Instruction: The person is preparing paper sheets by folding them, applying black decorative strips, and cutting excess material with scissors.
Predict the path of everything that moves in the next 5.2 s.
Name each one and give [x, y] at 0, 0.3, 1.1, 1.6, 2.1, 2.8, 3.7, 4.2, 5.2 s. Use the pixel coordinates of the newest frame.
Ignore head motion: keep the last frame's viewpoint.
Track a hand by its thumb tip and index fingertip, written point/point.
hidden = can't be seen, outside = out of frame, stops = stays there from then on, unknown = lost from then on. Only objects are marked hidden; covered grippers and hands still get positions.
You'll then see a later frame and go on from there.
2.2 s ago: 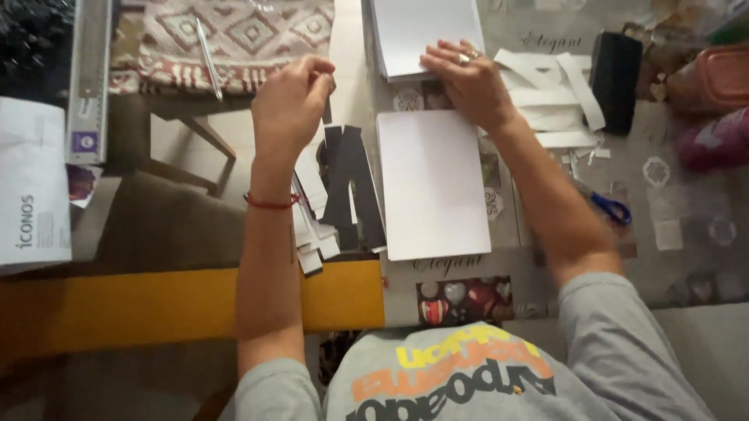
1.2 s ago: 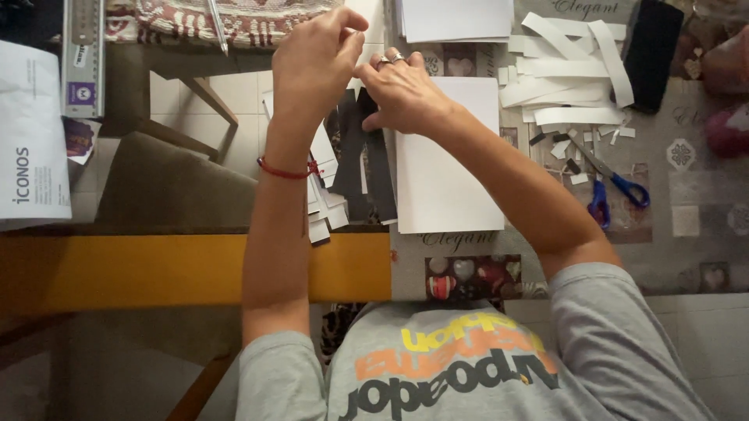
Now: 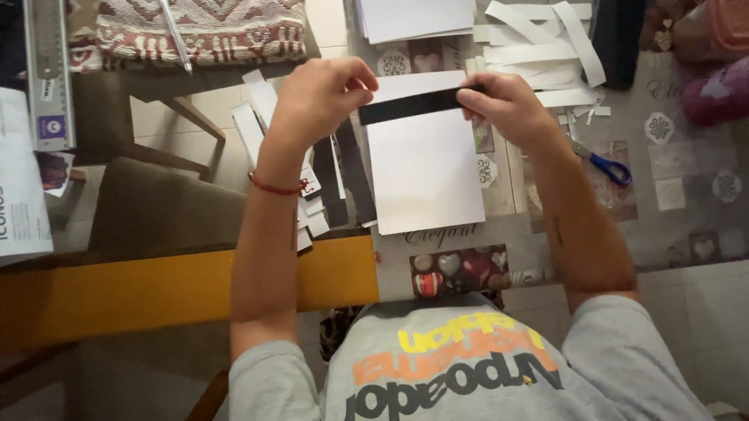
black adhesive strip: [415, 105] [420, 111] [428, 111] [442, 102] [474, 95] [487, 108] [535, 124] [532, 125] [522, 104]
blue-handled scissors: [591, 159] [591, 159] [591, 159] [591, 159] [582, 157] [597, 164] [563, 179] [564, 180] [589, 159]
left hand: [369, 91]/[374, 91] [373, 105]/[373, 76] [368, 114]/[373, 85] [408, 111]/[407, 87] [428, 109]/[433, 104] [438, 120]/[442, 124] [480, 134]/[482, 138] [477, 134]/[481, 137] [470, 118]/[477, 120]
right hand: [462, 100]/[457, 104] [457, 105]/[465, 111] [480, 95]/[483, 104] [486, 94]/[490, 97] [590, 188]/[608, 163] [602, 195]/[617, 174] [540, 205]/[543, 187] [541, 206]/[545, 190] [579, 199]/[600, 173]

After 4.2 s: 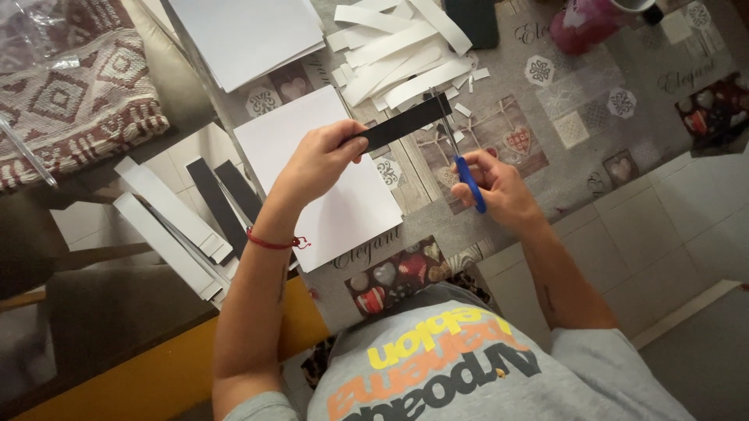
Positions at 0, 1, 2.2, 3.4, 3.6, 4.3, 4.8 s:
black adhesive strip: [401, 124] [375, 113] [307, 142] [340, 139] [343, 123] [327, 113] [329, 107]
blue-handled scissors: [460, 160] [483, 128] [466, 127] stops
left hand: [363, 145]/[370, 145] [344, 136]/[352, 135] [255, 145]/[258, 148] [342, 145]/[341, 136] [346, 139]/[341, 117] [325, 137]/[329, 105] [337, 148]/[331, 103]
right hand: [450, 191]/[452, 172] [490, 167]/[500, 136] [348, 117]/[353, 123] [352, 97]/[351, 82] [349, 103]/[338, 103] [325, 121]/[325, 106] [331, 119]/[329, 108]

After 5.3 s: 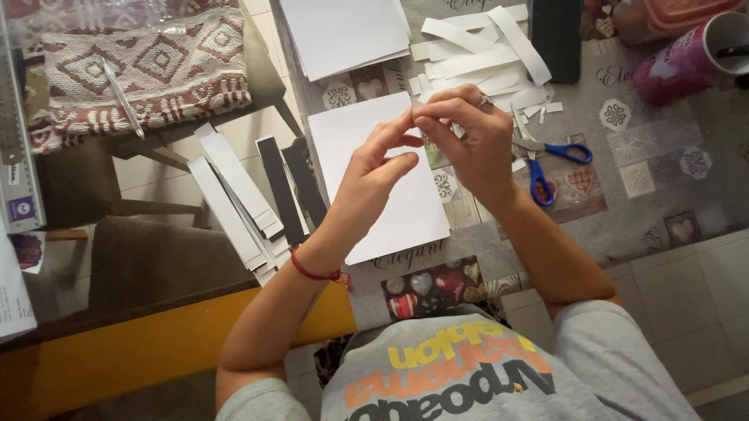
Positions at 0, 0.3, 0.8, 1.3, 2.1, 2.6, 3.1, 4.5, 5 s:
left hand: [416, 156]/[416, 104] [417, 156]/[415, 105] [417, 158]/[415, 105] [416, 160]/[416, 106] [417, 167]/[415, 107] [417, 168]/[416, 106] [417, 166]/[417, 107] [411, 170]/[417, 106] [411, 169]/[417, 106]

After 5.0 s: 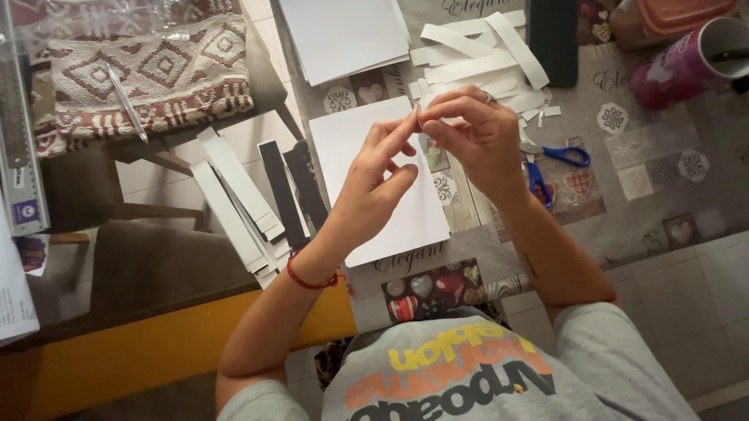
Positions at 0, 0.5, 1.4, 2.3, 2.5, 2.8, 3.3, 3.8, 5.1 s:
black adhesive strip: [419, 116] [419, 117] [422, 131] [374, 121] [367, 119] [362, 104] [368, 98] [378, 128] [371, 143]
white backing strip: hidden hidden [449, 111] [506, 105] stops
left hand: [410, 171]/[416, 108] [410, 172]/[418, 109] [409, 145]/[411, 143] [344, 136]/[342, 143] [342, 134]/[345, 144] [328, 126]/[329, 132] [319, 123]/[308, 114] [327, 156]/[328, 141] [322, 144]/[314, 138]
right hand: [423, 124]/[421, 116] [422, 123]/[422, 117] [465, 101]/[460, 110] [418, 161]/[422, 86] [397, 141]/[410, 115] [415, 158]/[412, 120] [431, 107]/[436, 104] [428, 113]/[425, 103] [417, 124]/[417, 113]

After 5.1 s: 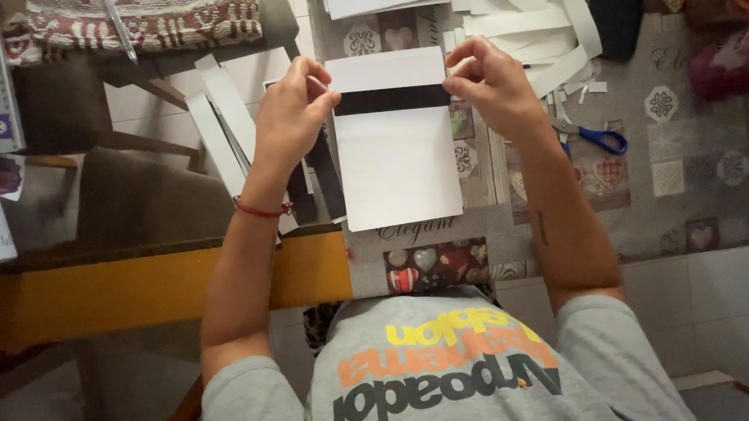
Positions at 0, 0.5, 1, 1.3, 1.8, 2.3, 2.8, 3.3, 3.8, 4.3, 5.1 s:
left hand: [336, 93]/[327, 85] [337, 94]/[334, 94] [338, 96]/[330, 93] [337, 97]/[329, 93] [339, 97]/[331, 94] [338, 98]/[331, 95] [338, 99]/[332, 95] [337, 100]/[332, 95] [345, 103]/[323, 89] [341, 104]/[327, 87] [335, 112]/[324, 85]
right hand: [446, 84]/[448, 70] [443, 81]/[454, 69] [441, 82]/[454, 67] [440, 83]/[456, 69] [440, 84]/[456, 70] [440, 86]/[454, 71] [440, 88]/[453, 71] [440, 87]/[449, 76] [354, 167]/[354, 100] [395, 153]/[423, 88] [408, 148]/[435, 86]

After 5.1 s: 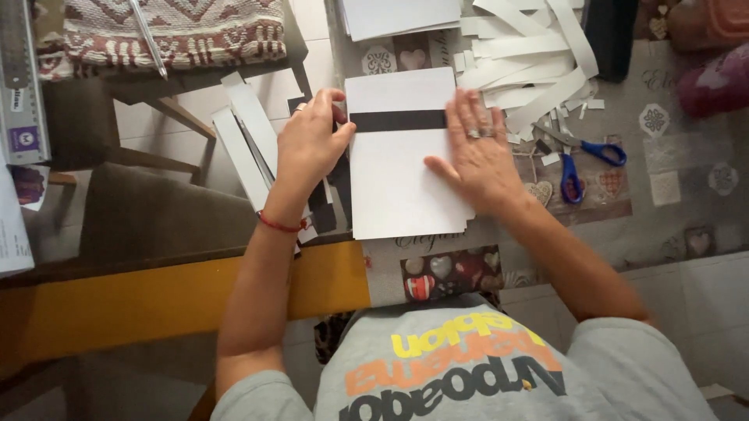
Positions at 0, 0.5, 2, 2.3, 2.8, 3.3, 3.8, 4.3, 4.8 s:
white paper sheet: [406, 152] [410, 152] outside outside outside stops
black adhesive strip: [318, 201] [318, 201] [318, 201] [318, 201] [318, 201] [308, 159] [296, 135] [383, 88] [419, 125]
left hand: [351, 127]/[342, 102] [347, 122]/[346, 105] [311, 96]/[319, 88] [291, 89]/[291, 80] [310, 135]/[277, 85] [307, 132]/[281, 94] [306, 105]/[304, 107] [338, 113]/[338, 111] [361, 131]/[368, 126]
right hand: [422, 161]/[446, 104] [421, 230]/[408, 206] [394, 20]/[385, 12] [383, 17]/[382, 12] [312, 102]/[307, 87] [309, 124]/[309, 92] [308, 84]/[315, 73] [453, 43]/[453, 47] [480, 116]/[474, 114]

